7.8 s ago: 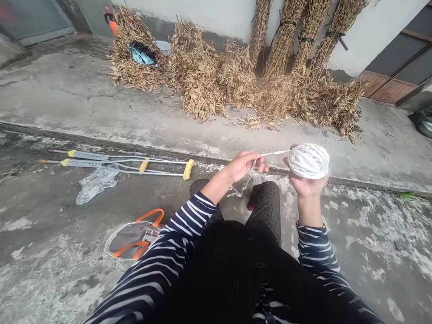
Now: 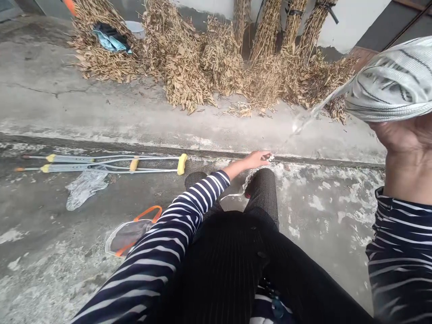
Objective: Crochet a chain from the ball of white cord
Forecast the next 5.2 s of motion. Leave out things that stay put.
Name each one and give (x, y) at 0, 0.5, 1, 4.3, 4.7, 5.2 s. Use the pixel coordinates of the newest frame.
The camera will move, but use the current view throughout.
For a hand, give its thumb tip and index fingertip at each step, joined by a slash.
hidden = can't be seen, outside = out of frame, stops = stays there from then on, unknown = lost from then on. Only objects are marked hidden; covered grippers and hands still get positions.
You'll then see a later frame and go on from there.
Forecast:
ball of white cord: hidden hidden (343, 132) (322, 150) (313, 143) (390, 123)
left hand: (269, 164)/(271, 156) (244, 151)/(241, 156) (235, 116)/(240, 116) (218, 119)/(219, 120) (263, 150)/(257, 159) (209, 116)/(205, 122)

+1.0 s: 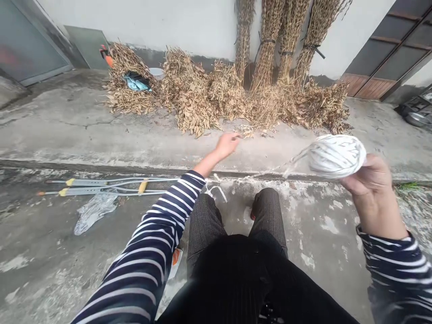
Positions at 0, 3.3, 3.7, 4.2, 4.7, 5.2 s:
ball of white cord: (337, 156) (320, 172) (311, 165) (379, 147) (334, 157) (303, 165)
left hand: (238, 141)/(242, 140) (222, 144)/(223, 145) (265, 172)/(260, 181) (214, 143)/(211, 147) (181, 136)/(182, 139) (224, 163)/(227, 158)
right hand: (349, 162)/(336, 141) (323, 176)/(308, 159) (323, 169)/(311, 153) (402, 158)/(403, 140) unknown

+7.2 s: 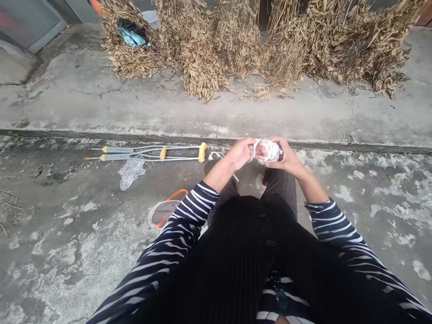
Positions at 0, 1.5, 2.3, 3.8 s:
ball of white cord: (268, 150) outside (320, 102) (296, 132)
left hand: (259, 140)/(260, 145) (201, 48)/(204, 59) (276, 158)/(269, 170) (254, 136)/(261, 149)
right hand: (265, 163)/(269, 142) outside (313, 118)/(324, 96) (297, 144)/(297, 129)

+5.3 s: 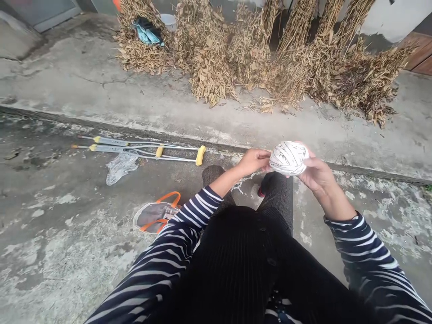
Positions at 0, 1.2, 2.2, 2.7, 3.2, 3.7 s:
ball of white cord: (289, 158) (303, 118) (319, 108) (306, 117) (271, 166) (268, 175)
left hand: (276, 160)/(274, 161) (276, 144)/(275, 135) (270, 157)/(268, 163) (265, 163)/(260, 171) (264, 144)/(264, 150) (271, 153)/(259, 159)
right hand: (297, 162)/(289, 145) (289, 133)/(318, 109) (309, 118)/(339, 97) (293, 132)/(308, 114) (267, 177)/(265, 152) (272, 182)/(267, 169)

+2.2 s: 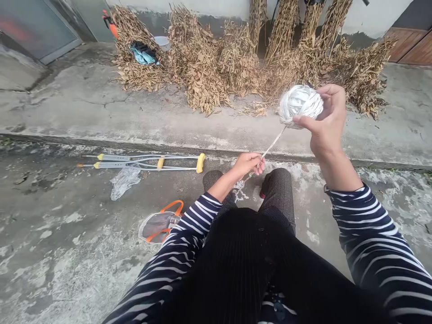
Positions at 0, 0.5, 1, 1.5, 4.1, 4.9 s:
ball of white cord: (300, 106) (293, 115) (266, 165) (264, 174) (338, 107) hidden
left hand: (265, 157)/(264, 163) (259, 162)/(256, 170) (257, 144)/(258, 151) (265, 152)/(255, 160) (268, 176)/(272, 177) (226, 125)/(224, 130)
right hand: (292, 116)/(317, 95) (282, 131)/(294, 112) (263, 176)/(260, 152) (267, 179)/(263, 168) (360, 101)/(350, 81) unknown

